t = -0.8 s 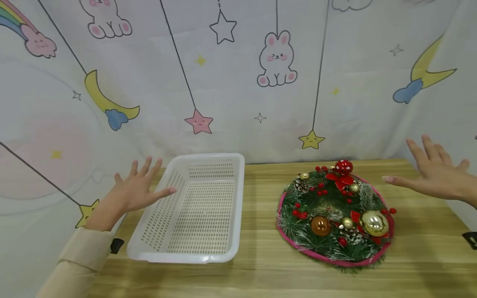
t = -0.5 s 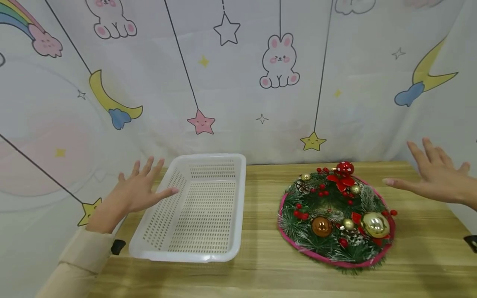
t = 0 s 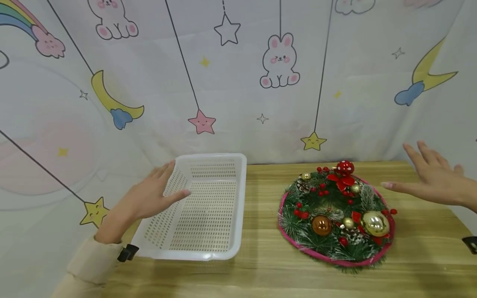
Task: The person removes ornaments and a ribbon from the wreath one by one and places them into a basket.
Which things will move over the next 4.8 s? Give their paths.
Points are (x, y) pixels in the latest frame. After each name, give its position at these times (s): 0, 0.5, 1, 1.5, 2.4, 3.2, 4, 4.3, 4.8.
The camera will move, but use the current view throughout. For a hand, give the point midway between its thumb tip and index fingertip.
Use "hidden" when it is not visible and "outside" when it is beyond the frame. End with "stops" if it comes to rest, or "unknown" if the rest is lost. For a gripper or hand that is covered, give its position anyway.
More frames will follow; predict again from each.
left hand: (179, 175) (192, 177) (211, 182) (228, 184) (260, 189) (290, 194) (306, 200) (312, 204) (321, 215)
right hand: (390, 162) (385, 169) (376, 181) (363, 192) (356, 204) (350, 221) (339, 238) (336, 245) (334, 252)

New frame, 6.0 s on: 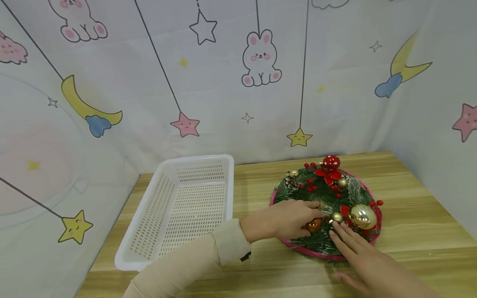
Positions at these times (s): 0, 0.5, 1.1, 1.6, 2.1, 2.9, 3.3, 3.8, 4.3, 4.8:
shiny orange ball ornament: (314, 223) (314, 217) (302, 198) (300, 201) (296, 198) (263, 174) (246, 166) (226, 161) (217, 162) (210, 166)
left hand: (312, 225) (312, 218) (301, 199) (300, 202) (295, 199) (262, 176) (245, 168) (225, 162) (217, 163) (210, 167)

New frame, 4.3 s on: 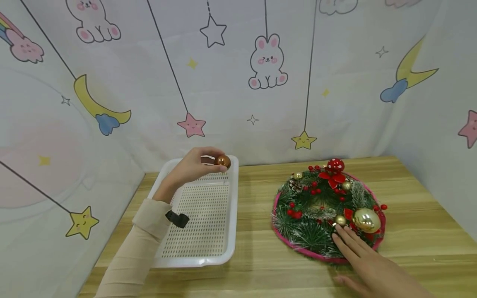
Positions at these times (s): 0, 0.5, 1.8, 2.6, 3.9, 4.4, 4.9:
shiny orange ball ornament: (223, 162) (217, 166) (214, 175) (214, 180) (219, 184) (213, 189) (213, 189)
left hand: (223, 163) (215, 167) (214, 176) (213, 181) (211, 177) (211, 174) (217, 169)

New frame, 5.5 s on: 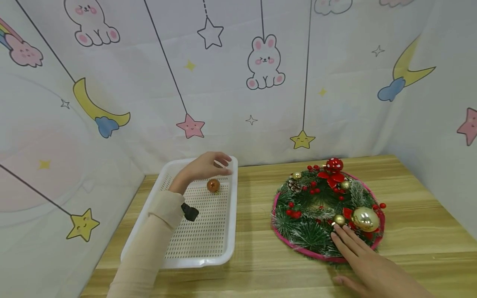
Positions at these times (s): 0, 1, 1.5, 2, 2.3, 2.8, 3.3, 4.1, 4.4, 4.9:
left hand: (228, 166) (259, 169) (270, 174) (279, 177) (286, 180) (296, 178) (304, 180) (325, 200) (330, 205) (338, 217)

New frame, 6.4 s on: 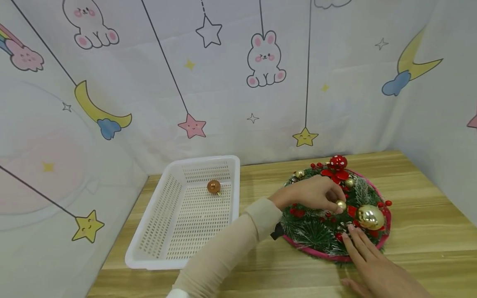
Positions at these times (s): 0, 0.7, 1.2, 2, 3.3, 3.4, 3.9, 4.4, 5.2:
small gold ball ornament: (341, 205) (330, 196) (324, 190) (323, 189) (287, 154) (280, 151) (253, 155) (235, 162) (222, 187)
left hand: (338, 208) (327, 198) (320, 193) (319, 192) (285, 153) (279, 152) (251, 156) (234, 163) (219, 188)

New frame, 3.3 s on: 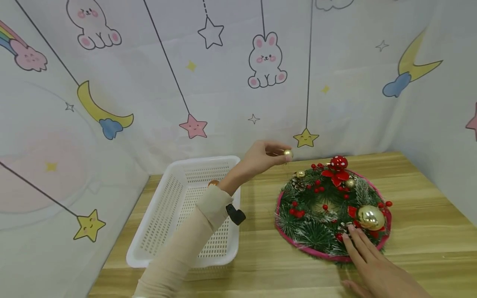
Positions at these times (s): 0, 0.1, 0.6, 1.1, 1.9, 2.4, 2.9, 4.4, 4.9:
small gold ball ornament: (288, 154) (281, 152) (254, 155) (237, 162) (223, 187) (219, 196) stops
left hand: (286, 154) (280, 152) (252, 156) (235, 163) (220, 188) (217, 197) (217, 198) (228, 167) (249, 157)
right hand: (332, 254) (332, 254) (331, 254) (332, 254) (332, 254) (332, 255) (332, 255) (327, 245) (315, 231)

